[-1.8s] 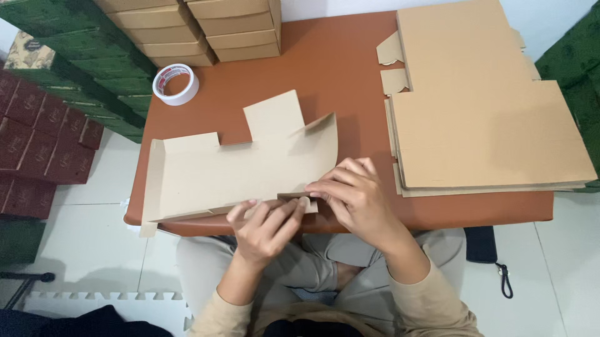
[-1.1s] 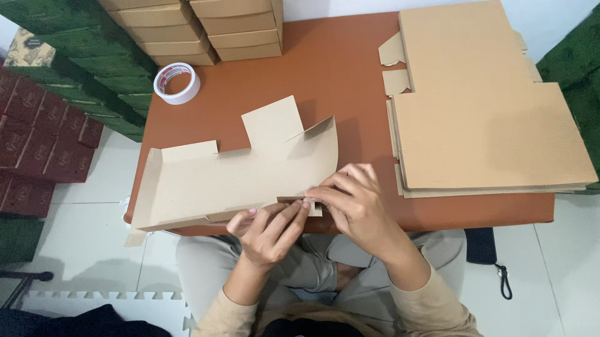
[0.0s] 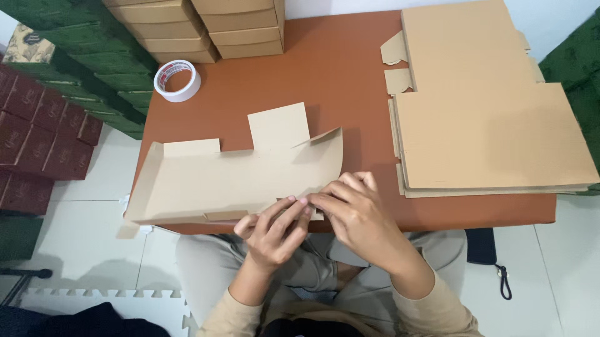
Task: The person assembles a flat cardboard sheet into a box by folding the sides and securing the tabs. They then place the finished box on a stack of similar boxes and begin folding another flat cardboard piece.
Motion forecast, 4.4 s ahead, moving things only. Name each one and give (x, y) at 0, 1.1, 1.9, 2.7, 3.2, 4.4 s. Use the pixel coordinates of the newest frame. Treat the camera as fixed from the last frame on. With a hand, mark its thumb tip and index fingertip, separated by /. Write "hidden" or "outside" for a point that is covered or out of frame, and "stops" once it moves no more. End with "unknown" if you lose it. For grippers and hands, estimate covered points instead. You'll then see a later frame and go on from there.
brown cardboard box blank: (242, 179) (245, 168) (255, 159) (257, 150) (269, 143) (274, 142)
left hand: (306, 209)/(310, 219) (302, 218)/(306, 206) (228, 249)/(230, 228) (267, 217)/(256, 213) (264, 205)/(265, 214) (266, 207)/(264, 211)
right hand: (318, 204)/(308, 204) (312, 201)/(319, 206) (331, 175)/(312, 179) (285, 212)/(285, 216) (279, 218)/(278, 215) (273, 218)/(271, 220)

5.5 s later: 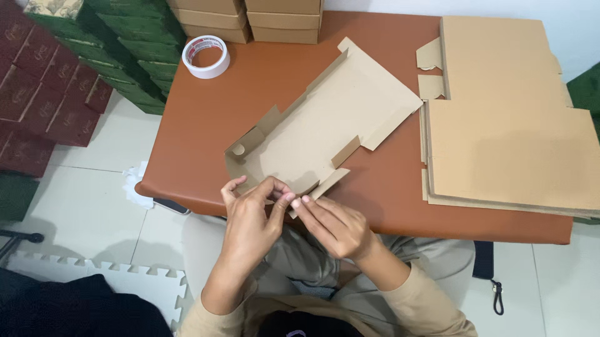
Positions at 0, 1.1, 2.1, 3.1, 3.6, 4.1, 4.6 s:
brown cardboard box blank: (311, 129) (311, 127) (315, 138) (326, 147) (321, 129) (318, 144) (330, 129)
left hand: (292, 194)/(291, 200) (292, 202)/(306, 191) (295, 192)/(295, 186) (308, 204)/(308, 212) (315, 194)/(317, 198) (314, 194)/(309, 199) (364, 164)/(364, 160)
right hand: (301, 214)/(293, 208) (305, 207)/(302, 206) (346, 166)/(348, 165) (353, 186)/(350, 180) (343, 170)/(339, 166) (328, 208)/(317, 188) (330, 197)/(326, 196)

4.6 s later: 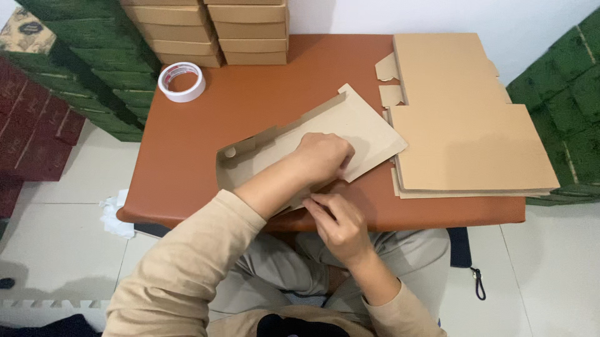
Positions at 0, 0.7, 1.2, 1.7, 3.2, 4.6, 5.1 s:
brown cardboard box blank: (305, 140) (257, 155) (248, 157) (262, 144) (268, 137) (268, 137) (265, 142)
left hand: (340, 170)/(339, 166) (282, 191)/(283, 190) (277, 192)/(279, 191) (286, 181)/(287, 179) (298, 170)/(297, 173) (296, 164)/(301, 171) (304, 176)/(304, 173)
right hand: (311, 201)/(307, 201) (298, 211)/(293, 210) (288, 206)/(290, 210) (295, 195)/(295, 200) (309, 182)/(306, 186) (306, 181)/(302, 186) (312, 181)/(307, 182)

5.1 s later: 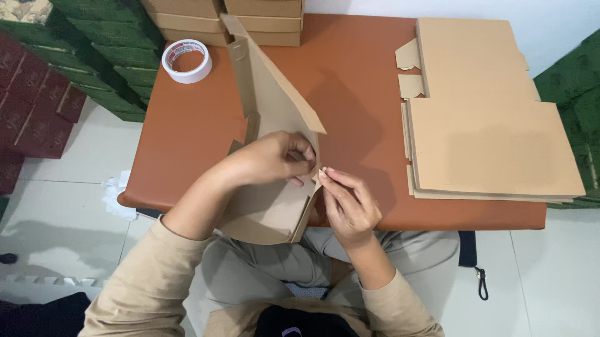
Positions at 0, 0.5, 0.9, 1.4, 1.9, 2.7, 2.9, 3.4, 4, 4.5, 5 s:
brown cardboard box blank: (277, 131) (278, 136) (280, 144) (281, 144) (285, 142) (285, 142) (286, 142) (285, 150) stops
left hand: (316, 170)/(316, 166) (315, 177)/(317, 177) (309, 179)/(317, 176) (305, 179)/(319, 177) (295, 177)/(311, 187) (309, 179)/(309, 187) (300, 173)/(306, 183) (302, 217)/(294, 214) (302, 217)/(302, 204) (321, 177)/(318, 187) (314, 189)/(311, 195)
right hand: (325, 176)/(320, 177) (331, 178)/(332, 181) (328, 173)/(328, 167) (305, 173)/(299, 165) (317, 166)/(314, 172) (328, 171)/(320, 183) (326, 173)/(315, 184) (329, 172)/(324, 186) (320, 186)/(317, 193) (319, 190)/(318, 193) (315, 184)/(320, 191)

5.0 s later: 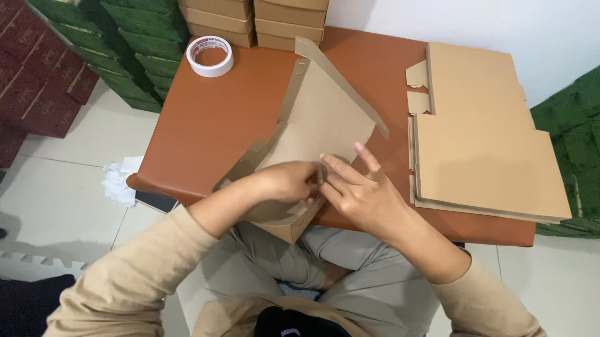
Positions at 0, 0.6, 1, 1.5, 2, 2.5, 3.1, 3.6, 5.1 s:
brown cardboard box blank: (302, 150) (289, 124) (283, 136) (287, 136) (307, 139) (311, 141) (309, 136) (298, 131) (319, 132)
left hand: (321, 189)/(317, 194) (269, 171)/(273, 168) (286, 179)/(285, 179) (274, 182)/(275, 182) (291, 189)/(293, 194) (287, 196)/(287, 191) (276, 183)/(279, 171) (259, 172)/(261, 166) (298, 173)/(306, 166)
right hand: (326, 181)/(330, 188) (326, 195)/(314, 175) (345, 194)/(343, 191) (320, 187)/(316, 181) (323, 181)/(317, 180) (322, 180)/(319, 180) (323, 179)/(314, 171) (330, 190)/(316, 191) (316, 188)/(314, 186)

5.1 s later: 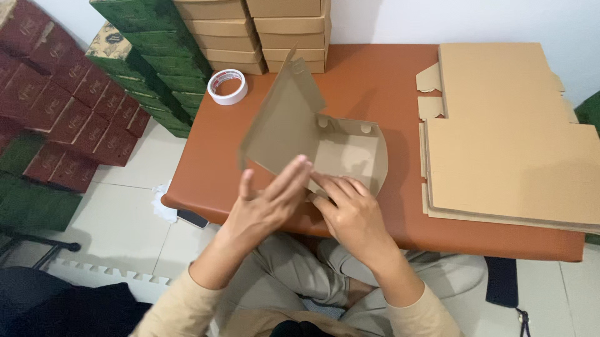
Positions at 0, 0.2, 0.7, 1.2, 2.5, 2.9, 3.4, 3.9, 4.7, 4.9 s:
brown cardboard box blank: (314, 145) (322, 148) (317, 147) (329, 144) (325, 143) (326, 140) (322, 152) (305, 142) stops
left hand: (296, 186)/(304, 179) (308, 195)/(319, 187) (299, 168)/(295, 158) (302, 154)/(315, 135) (312, 126)/(297, 134) (312, 122)/(298, 140) (293, 149)/(302, 162) (307, 190)/(303, 189) (325, 183)/(336, 160) (319, 188)/(315, 184)
right hand: (314, 200)/(313, 198) (324, 201)/(322, 207) (323, 199)/(314, 202) (324, 199)/(318, 200) (316, 198)/(311, 200) (320, 195)/(316, 199) (324, 195)/(318, 197) (324, 197)/(319, 201) (333, 189)/(334, 198) (330, 187)/(328, 195)

